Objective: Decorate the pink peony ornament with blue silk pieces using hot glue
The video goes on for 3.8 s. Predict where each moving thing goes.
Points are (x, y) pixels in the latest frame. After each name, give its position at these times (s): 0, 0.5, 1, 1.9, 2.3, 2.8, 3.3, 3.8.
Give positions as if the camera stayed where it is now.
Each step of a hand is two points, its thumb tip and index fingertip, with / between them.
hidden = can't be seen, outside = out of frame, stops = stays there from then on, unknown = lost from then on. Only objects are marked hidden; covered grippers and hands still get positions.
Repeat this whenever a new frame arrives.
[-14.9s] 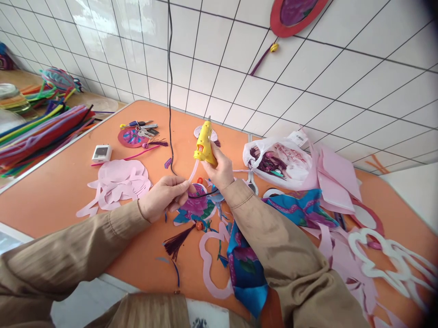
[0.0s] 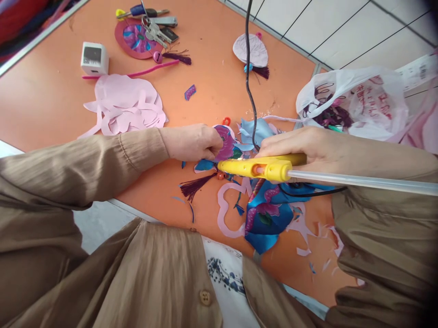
yellow hot glue gun: hidden hidden hidden (307, 163) (303, 164) (298, 166) (292, 170) (319, 149)
left hand: (211, 155)/(206, 159) (209, 155)/(207, 162) (209, 154)/(206, 161) (221, 162)/(210, 159) (221, 160)/(211, 157) (213, 161)/(216, 163) (220, 158)/(214, 162) (217, 128)/(219, 115)

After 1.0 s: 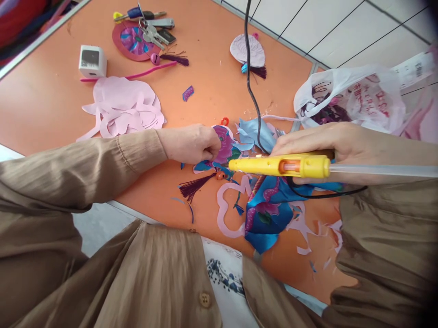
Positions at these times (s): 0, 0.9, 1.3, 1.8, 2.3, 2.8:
yellow hot glue gun: hidden (305, 162) (301, 163) (296, 165) (290, 169) (316, 148)
left hand: (208, 155)/(205, 162) (220, 163)/(209, 159) (219, 161)/(209, 157) (212, 161)/(215, 164) (219, 158)/(213, 163) (215, 128)/(217, 116)

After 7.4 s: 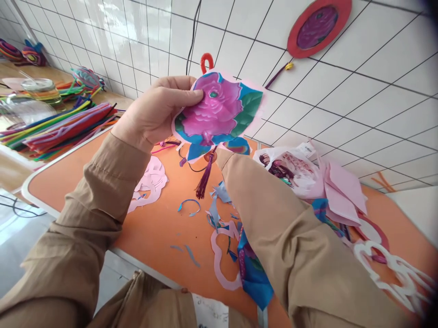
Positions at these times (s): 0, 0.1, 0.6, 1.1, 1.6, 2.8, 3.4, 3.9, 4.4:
pink peony ornament with tassel: (216, 111) (216, 109) (227, 136) (255, 177) (257, 190) (256, 195) (249, 196) (245, 192) (245, 191)
left hand: (204, 92)/(207, 98) (204, 91)/(206, 96) (218, 123)/(220, 126) (255, 157)/(255, 163) (258, 194)/(244, 196) (240, 183)/(235, 210) (244, 194)/(234, 202) (244, 199)/(230, 199) (244, 201)/(231, 202)

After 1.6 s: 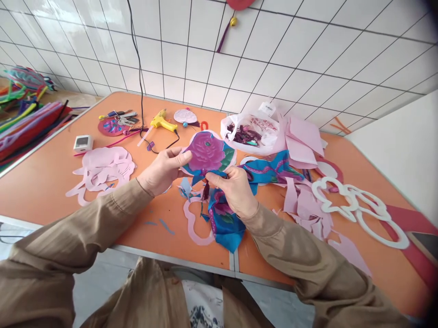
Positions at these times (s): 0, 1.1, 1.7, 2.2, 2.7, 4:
pink peony ornament with tassel: (207, 153) (208, 158) (202, 161) (198, 158) (198, 157) (130, 116)
left hand: (198, 154)/(198, 162) (188, 149)/(196, 177) (193, 159)/(194, 171) (196, 164)/(189, 169) (196, 165)/(190, 171) (142, 124)/(135, 130)
right hand: (202, 173)/(205, 177) (206, 171)/(212, 176) (202, 177)/(206, 179) (225, 160)/(214, 179) (200, 176)/(210, 186) unknown

